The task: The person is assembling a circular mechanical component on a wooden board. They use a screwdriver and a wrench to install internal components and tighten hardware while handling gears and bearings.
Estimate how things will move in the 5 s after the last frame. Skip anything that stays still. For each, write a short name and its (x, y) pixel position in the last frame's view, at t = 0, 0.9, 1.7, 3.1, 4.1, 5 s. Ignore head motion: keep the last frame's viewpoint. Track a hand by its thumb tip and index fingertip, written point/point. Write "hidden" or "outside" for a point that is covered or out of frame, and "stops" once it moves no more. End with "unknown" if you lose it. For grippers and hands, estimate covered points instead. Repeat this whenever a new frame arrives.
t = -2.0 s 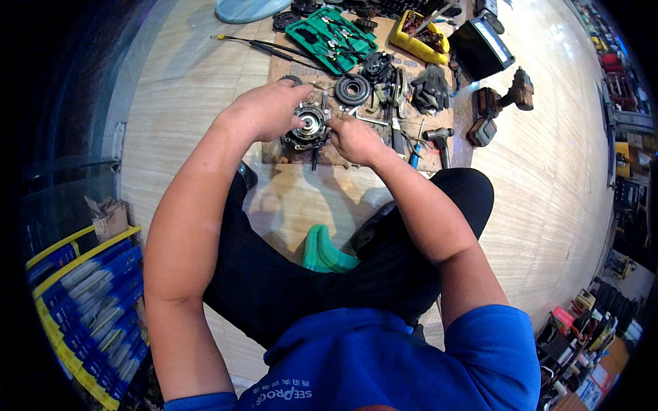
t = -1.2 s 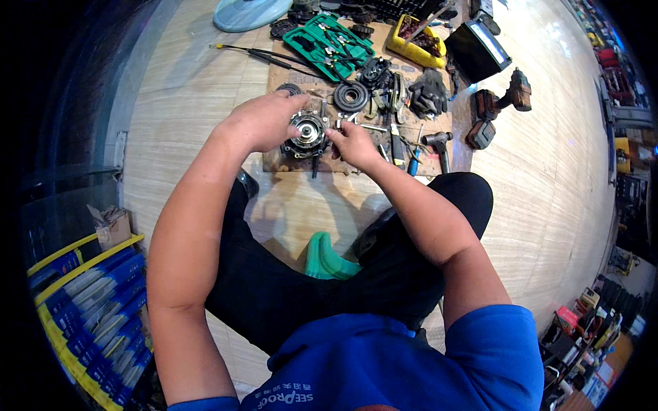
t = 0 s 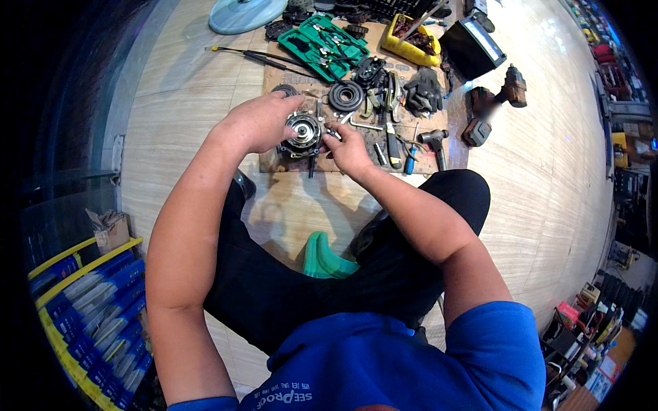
round metal compressor body: (302, 135) (301, 134) (301, 135) (291, 144) stops
silver deep socket: (334, 134) (323, 132) (321, 121) (334, 123) (340, 131) (334, 124)

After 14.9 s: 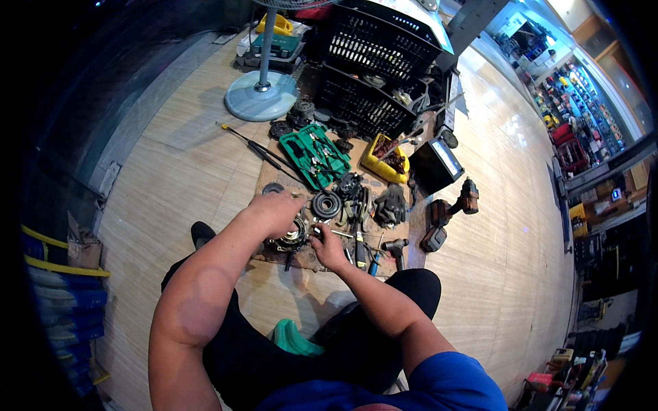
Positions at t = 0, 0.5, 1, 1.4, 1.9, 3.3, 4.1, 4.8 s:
silver deep socket: (317, 231) (314, 237) (311, 234) (312, 234) (316, 230) (313, 241) (325, 234) (336, 229)
left hand: (291, 231)/(300, 201) (294, 230)/(304, 199) (292, 232)/(305, 203) (290, 232)/(304, 204) (291, 230)/(304, 201) (279, 231)/(285, 208) (281, 233)/(290, 206) (299, 231)/(310, 203)
right hand: (309, 237)/(315, 226) (304, 238)/(315, 239) (305, 237)/(310, 230) (302, 238)/(304, 231) (306, 231)/(307, 226) (315, 243)/(318, 242) (315, 240)/(314, 239) (327, 230)/(329, 234)

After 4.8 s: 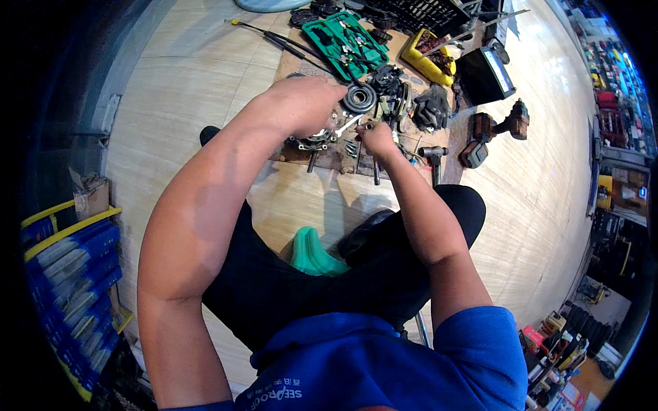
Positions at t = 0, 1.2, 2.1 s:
silver deep socket: (368, 126) (363, 117) (352, 148)
left hand: (324, 127)/(339, 93) (327, 116)/(325, 107) (314, 114)/(319, 96)
right hand: (357, 127)/(359, 131) (342, 115)/(338, 117) (351, 145)/(358, 152)

